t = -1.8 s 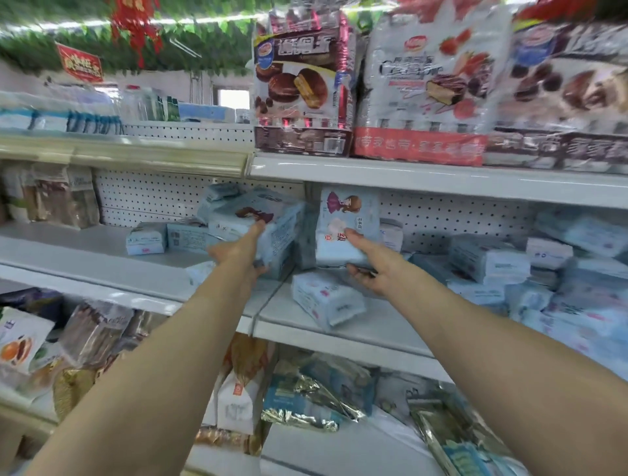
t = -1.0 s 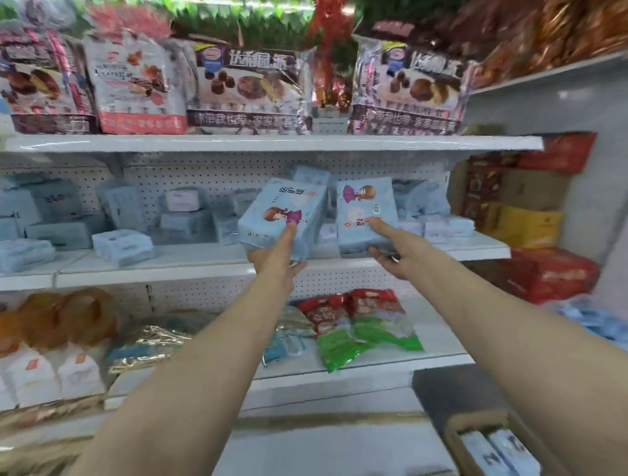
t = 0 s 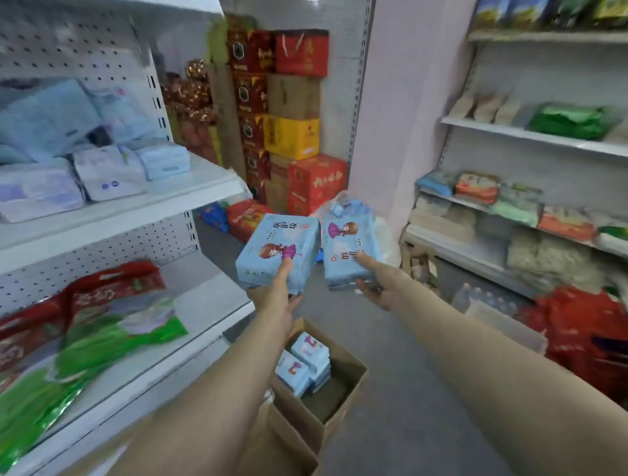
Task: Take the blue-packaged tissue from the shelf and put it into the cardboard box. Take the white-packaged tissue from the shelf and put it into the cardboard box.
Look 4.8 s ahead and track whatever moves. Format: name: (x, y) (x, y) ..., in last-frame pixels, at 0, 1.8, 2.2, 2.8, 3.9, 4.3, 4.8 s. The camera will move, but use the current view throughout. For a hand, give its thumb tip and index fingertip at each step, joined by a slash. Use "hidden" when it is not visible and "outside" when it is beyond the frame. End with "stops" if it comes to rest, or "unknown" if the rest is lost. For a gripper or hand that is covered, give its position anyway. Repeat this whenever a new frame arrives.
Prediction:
blue tissue pack with cartoon girl: (279, 251) (317, 352) (324, 347) (335, 339) hidden hidden hidden
blue tissue pack with cartoon girl: (348, 249) (344, 327) (342, 337) (345, 329) hidden hidden hidden
left hand: (293, 261)/(275, 272) (327, 348)/(322, 371) unknown
right hand: (351, 252)/(361, 262) (347, 326)/(355, 333) (348, 333)/(360, 336) (327, 311)/(328, 307) outside unknown

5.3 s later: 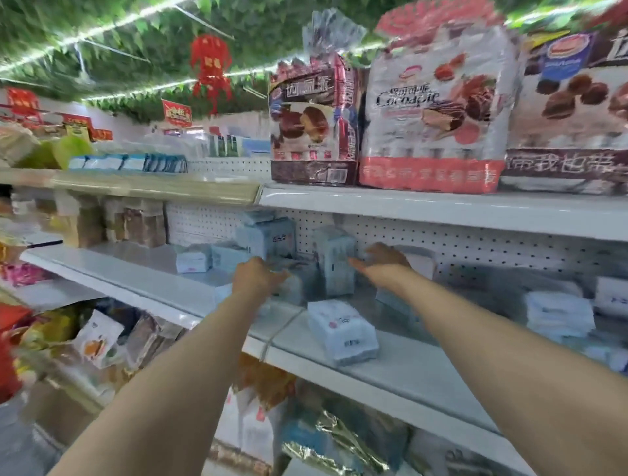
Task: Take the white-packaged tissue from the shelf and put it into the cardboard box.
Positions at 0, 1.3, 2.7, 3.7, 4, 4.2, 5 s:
blue tissue pack with cartoon girl: (296, 279) (295, 285) (324, 263) (550, 359) outside outside hidden
blue tissue pack with cartoon girl: (337, 261) (336, 259) (424, 270) outside hidden hidden hidden
left hand: (287, 273)/(263, 268) (284, 266)/(265, 266) (312, 261)/(318, 272) (610, 395)/(560, 405) outside outside unknown
right hand: (345, 257)/(363, 255) (328, 252)/(361, 237) (445, 246)/(465, 256) outside unknown

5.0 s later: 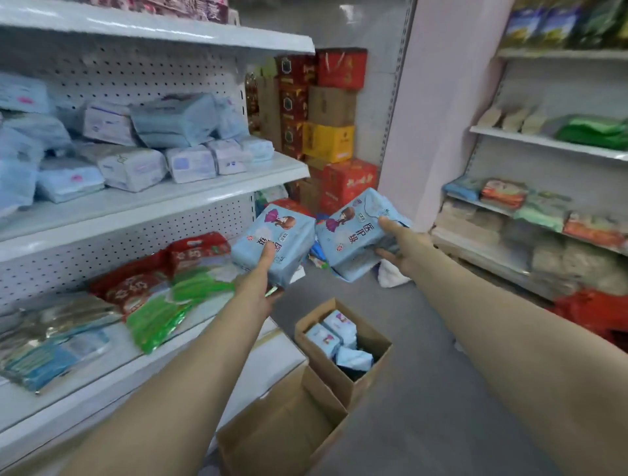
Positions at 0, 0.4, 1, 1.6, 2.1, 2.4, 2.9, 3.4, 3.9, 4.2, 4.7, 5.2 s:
blue tissue pack with cartoon girl: (274, 242) (333, 272) (327, 287) (344, 317) (341, 325) (337, 330) (342, 350) (340, 360) (344, 352) (345, 354) (345, 354) hidden
blue tissue pack with cartoon girl: (358, 234) (395, 266) (383, 284) (377, 309) (368, 310) (365, 315) (366, 332) (365, 338) (364, 335) (365, 338) (365, 338) hidden
left hand: (276, 241)/(273, 258) (341, 267)/(336, 282) (333, 276)/(329, 293) (348, 302)/(351, 317) (345, 312)/(346, 328) (341, 319)/(344, 333) (348, 338)/(348, 351) (351, 352)/(351, 360) (347, 346)/(351, 360) (347, 315)/(338, 328) (299, 285)/(279, 285) (124, 290)/(69, 281)
right hand: (378, 219)/(390, 228) (409, 247)/(416, 261) (390, 266)/(400, 279) (380, 291)/(386, 301) (372, 297)/(378, 301) (371, 306)/(375, 309) (369, 332)/(372, 336) (370, 341)/(372, 345) (374, 337)/(373, 341) (362, 309)/(361, 309) (317, 275)/(302, 266) (182, 262)/(146, 232)

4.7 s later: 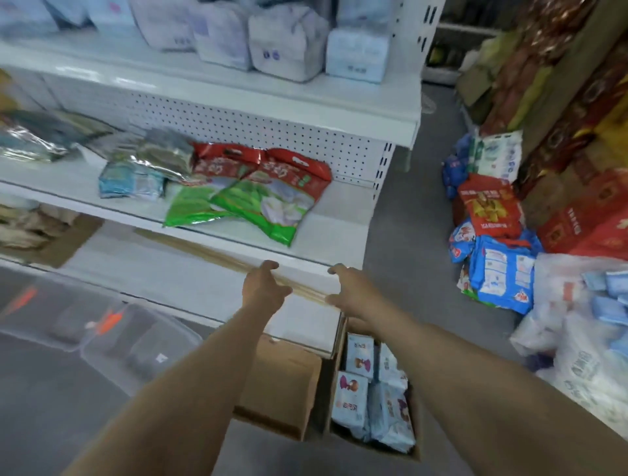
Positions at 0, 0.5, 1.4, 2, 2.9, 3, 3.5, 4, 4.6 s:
left hand: (289, 289)/(275, 268) outside outside outside outside outside outside outside outside
right hand: (326, 300)/(330, 272) (4, 148)/(16, 87) outside outside outside outside outside outside outside

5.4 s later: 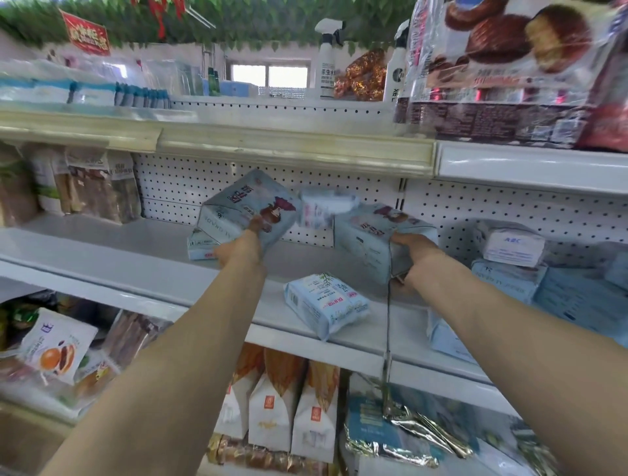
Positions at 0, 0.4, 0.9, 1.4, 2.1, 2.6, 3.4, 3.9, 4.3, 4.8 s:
blue tissue pack with cartoon girl: (249, 210) (315, 227) outside outside outside outside outside outside outside outside
blue tissue pack with cartoon girl: (383, 238) (456, 251) outside hidden hidden hidden outside outside outside outside
left hand: (260, 201)/(236, 239) (343, 230)/(317, 247) outside unknown
right hand: (383, 236)/(387, 244) (477, 268)/(476, 270) outside unknown

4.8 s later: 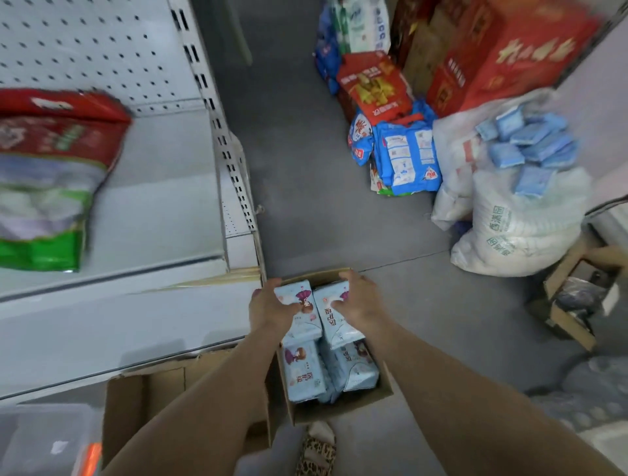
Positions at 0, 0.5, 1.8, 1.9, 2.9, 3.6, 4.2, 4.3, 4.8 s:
left hand: (301, 304)/(280, 282) outside unknown
right hand: (331, 303)/(340, 275) outside/(12, 302) unknown

